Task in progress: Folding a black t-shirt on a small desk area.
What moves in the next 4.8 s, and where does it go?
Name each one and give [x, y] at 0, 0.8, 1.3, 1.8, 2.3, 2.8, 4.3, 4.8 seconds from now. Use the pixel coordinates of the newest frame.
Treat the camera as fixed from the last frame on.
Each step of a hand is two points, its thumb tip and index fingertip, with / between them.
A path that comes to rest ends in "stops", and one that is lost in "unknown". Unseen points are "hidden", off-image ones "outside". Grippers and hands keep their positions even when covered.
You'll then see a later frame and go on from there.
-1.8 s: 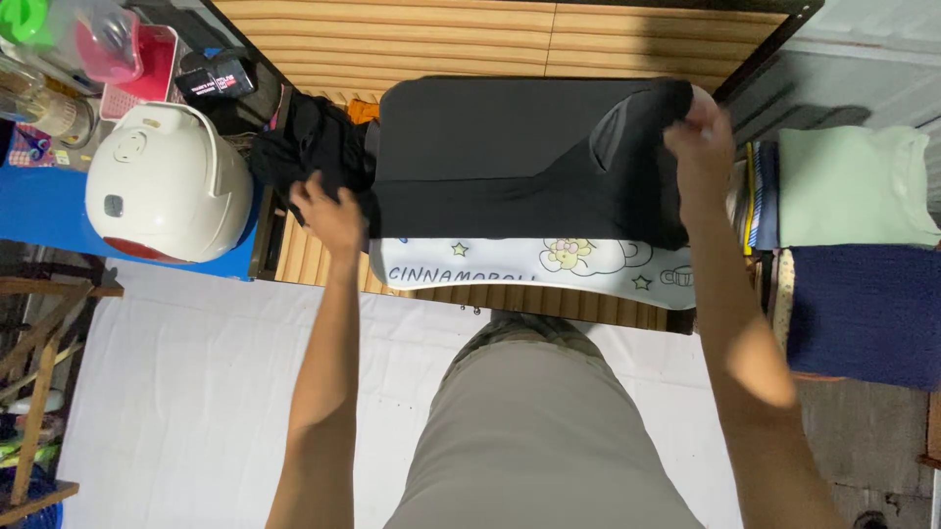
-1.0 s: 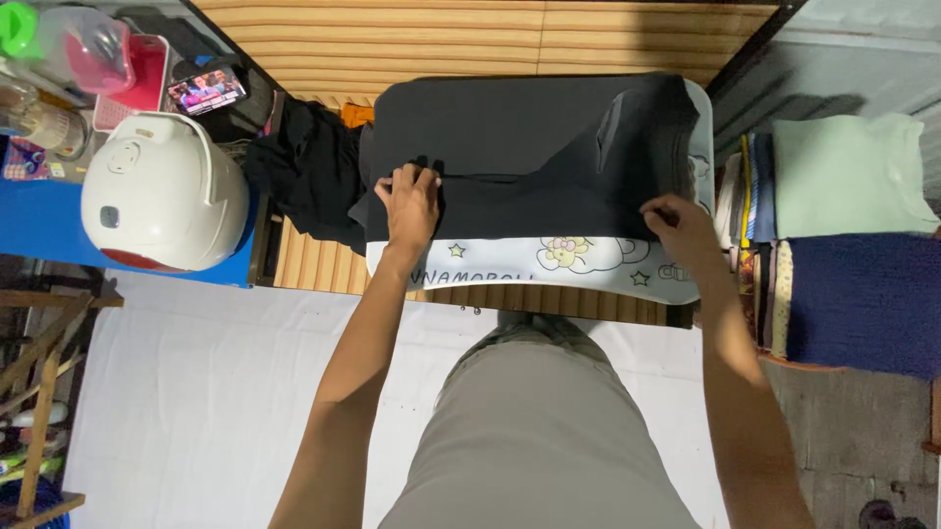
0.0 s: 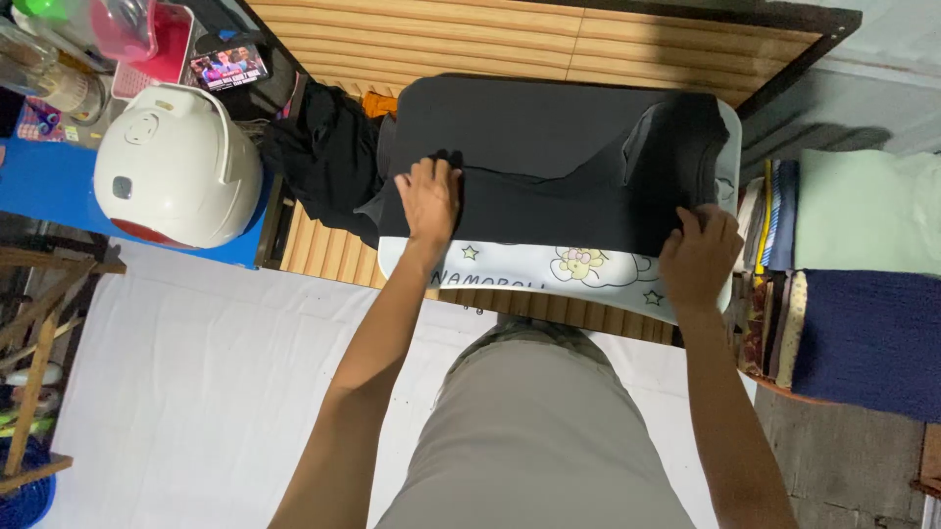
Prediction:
black t-shirt: [556, 166] [542, 158] [558, 156] [557, 156] [546, 158] [533, 161] [551, 172] [537, 160]
left hand: [454, 172]/[448, 171] [469, 189]/[461, 164] [421, 184]/[410, 154] [409, 184]/[390, 172] [408, 188]/[381, 169] [411, 197]/[387, 175] [464, 206]/[465, 173] [441, 192]/[433, 158]
right hand: [675, 231]/[678, 211] [520, 205]/[511, 197] [519, 206]/[516, 171] [517, 203]/[517, 168] [516, 201]/[523, 169] [518, 201]/[521, 166] [577, 233]/[576, 195] [638, 231]/[630, 201]

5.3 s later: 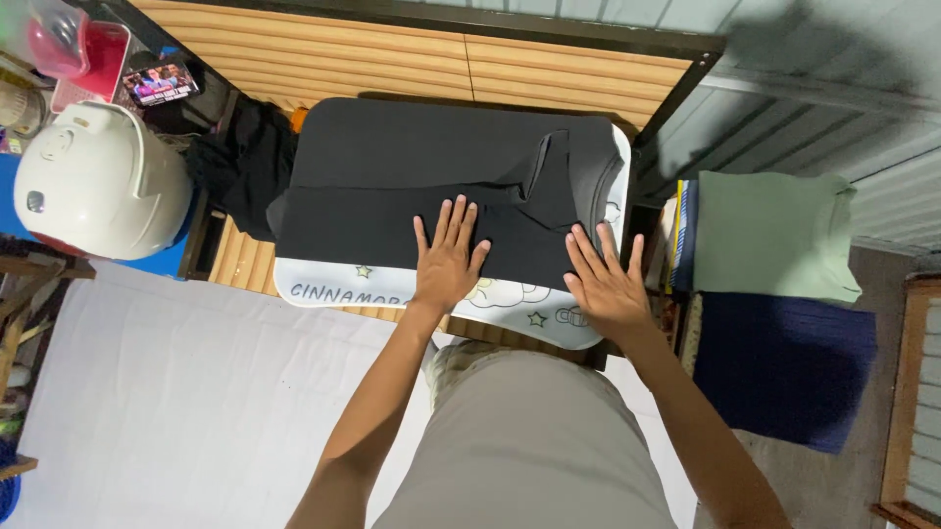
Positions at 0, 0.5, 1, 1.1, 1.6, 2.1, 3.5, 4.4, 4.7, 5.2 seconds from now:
left hand: [485, 243]/[471, 206] [492, 207]/[497, 160] [485, 168]/[485, 165] [471, 162]/[470, 160] [491, 209]/[463, 160] [448, 238]/[459, 187] [468, 177]/[474, 168] [295, 194]/[298, 177] [297, 207]/[303, 205] [289, 190]/[294, 185]
right hand: [571, 278]/[572, 237] [579, 181]/[578, 166] [559, 157]/[559, 144] [555, 154]/[559, 142] [516, 247]/[509, 218] [577, 271]/[575, 242] [515, 240]/[506, 209] [466, 195]/[485, 163] [478, 205]/[493, 188] [496, 194]/[513, 174]

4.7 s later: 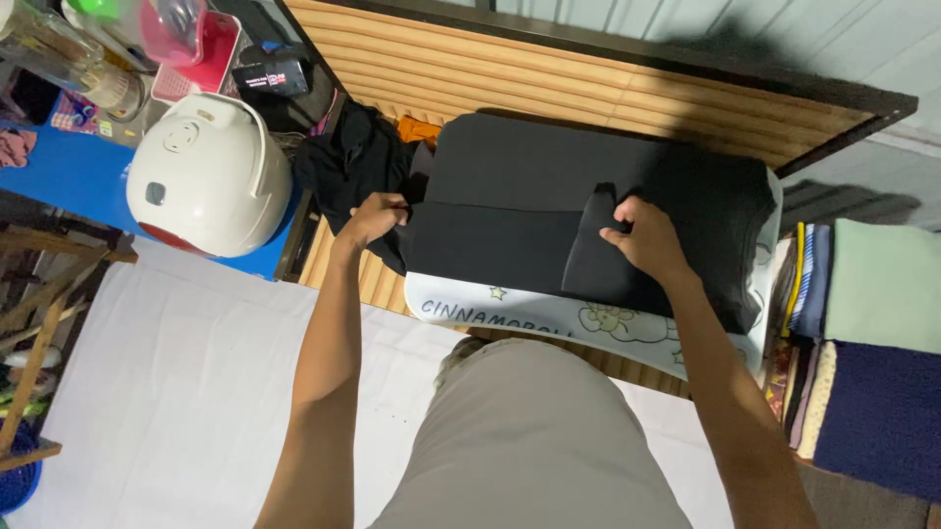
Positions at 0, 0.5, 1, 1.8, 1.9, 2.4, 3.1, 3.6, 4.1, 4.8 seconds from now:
black t-shirt: [585, 217] [587, 219] [598, 220] [599, 227] [598, 228] [599, 240] [571, 237] [548, 236] [530, 242] [550, 243]
left hand: [404, 219]/[408, 216] [394, 200]/[399, 195] [458, 224]/[460, 200] [524, 248]/[524, 213] [523, 254]/[524, 218] [463, 240]/[459, 207] [367, 253]/[366, 252] [377, 269]/[382, 267] [322, 245]/[320, 238] [330, 256]/[335, 233]
right hand: [600, 234]/[618, 219] [624, 226]/[646, 207] [646, 243]/[665, 219] [656, 292]/[679, 256] [655, 298]/[679, 262] [662, 313]/[682, 275] [531, 282]/[531, 257] [408, 283]/[404, 258] [390, 277]/[392, 238] [394, 280]/[398, 235]

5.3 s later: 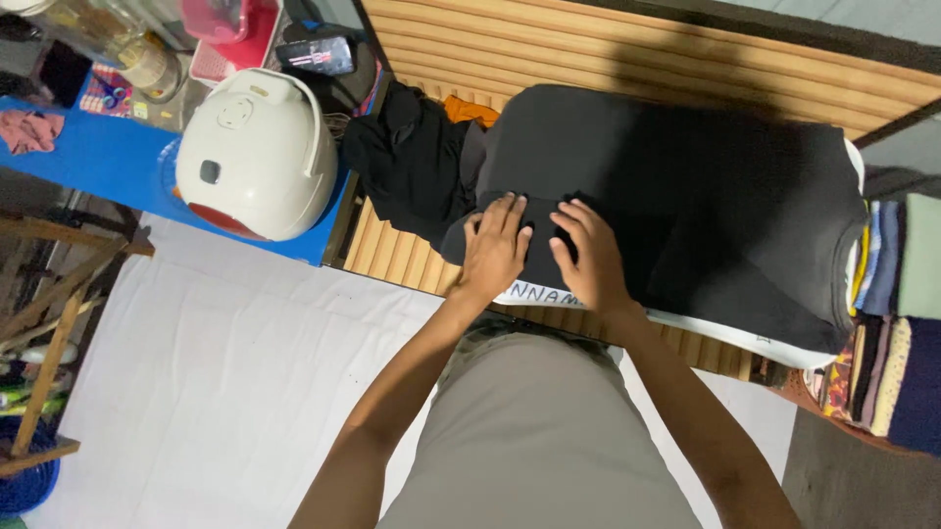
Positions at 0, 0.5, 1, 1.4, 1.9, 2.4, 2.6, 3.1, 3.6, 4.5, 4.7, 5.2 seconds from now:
black t-shirt: [665, 215] [662, 207] [672, 207] [665, 209] [651, 208] [652, 217] [644, 218] [641, 216] [658, 200] [665, 216] [661, 223] [665, 228]
left hand: [526, 233]/[525, 204] [567, 223]/[559, 189] [586, 227]/[580, 192] [578, 224]/[570, 189] [576, 145]/[573, 116] [552, 82]/[537, 87] [512, 86]/[504, 97] [515, 100]/[525, 102] [540, 80]/[544, 64] [450, 167]/[449, 152] [460, 204]/[446, 182] [446, 182]/[451, 166]
right hand: [552, 242]/[553, 217] [697, 238]/[718, 211] [733, 261]/[765, 223] [736, 258]/[760, 227] [779, 173]/[796, 143] [810, 126]/[813, 123] [807, 125]/[794, 119] [800, 121]/[790, 111] [821, 116]/[815, 104] [857, 161]/[857, 140] [842, 197]/[843, 172] [860, 205]/[851, 180]

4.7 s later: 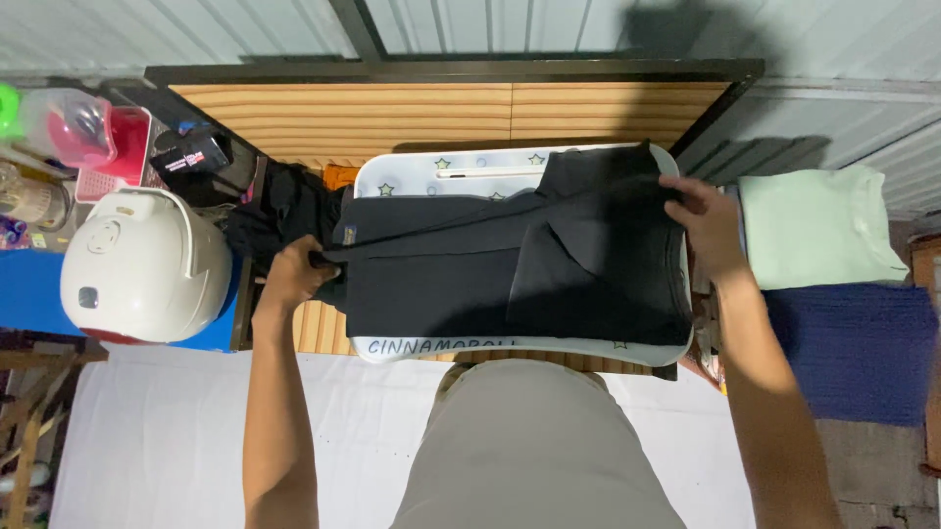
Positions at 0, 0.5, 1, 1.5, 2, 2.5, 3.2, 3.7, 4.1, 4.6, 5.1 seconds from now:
black t-shirt: [515, 257] [519, 262] [517, 263] [517, 265] [523, 269] [520, 270] [524, 264] [525, 266] [524, 266] [532, 261] [542, 255]
left hand: [333, 273]/[315, 254] [313, 256]/[313, 240] [328, 277]/[328, 264] [488, 261]/[486, 223] [510, 270]/[526, 260] [491, 227]/[495, 212] [512, 248]/[502, 190] [513, 247]/[510, 205] [506, 250]/[498, 205] [531, 274]/[535, 260] [504, 272]/[498, 252]
right hand: [667, 205]/[663, 182] [687, 209]/[673, 186] [671, 230]/[669, 208] [655, 239]/[658, 192] [658, 272]/[627, 233] [670, 205]/[682, 214] [677, 206]/[679, 183] [675, 197]/[680, 195] [686, 188]/[702, 189] [611, 231]/[614, 193] [593, 243]/[586, 208]

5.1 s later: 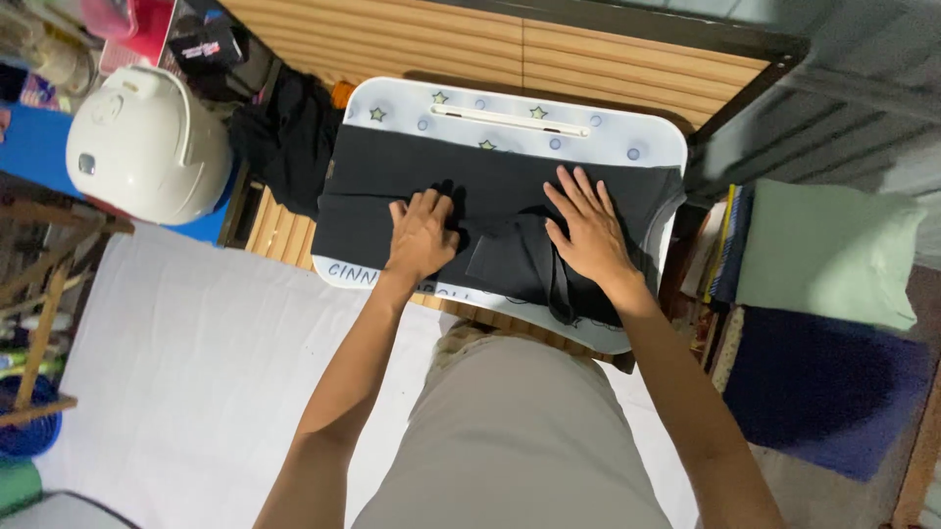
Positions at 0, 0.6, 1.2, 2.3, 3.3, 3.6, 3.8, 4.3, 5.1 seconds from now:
black t-shirt: [493, 225] [485, 214] [465, 218] [469, 236] [484, 220] [502, 221] [501, 224] [512, 230] [493, 228]
left hand: [452, 235]/[449, 213] [342, 226]/[330, 207] [302, 215]/[296, 200] [406, 210]/[410, 171] [516, 268]/[539, 218] [523, 268]/[541, 248] [513, 275]/[530, 258] [605, 296]/[603, 263] [514, 223]/[526, 177]
right hand: [547, 223]/[547, 185] [555, 195]/[542, 183] [371, 196]/[366, 170] [476, 271]/[483, 253] [536, 258]/[544, 234] [556, 288]/[557, 246] [607, 292]/[601, 271] [603, 268]/[606, 259] [631, 188]/[628, 174]

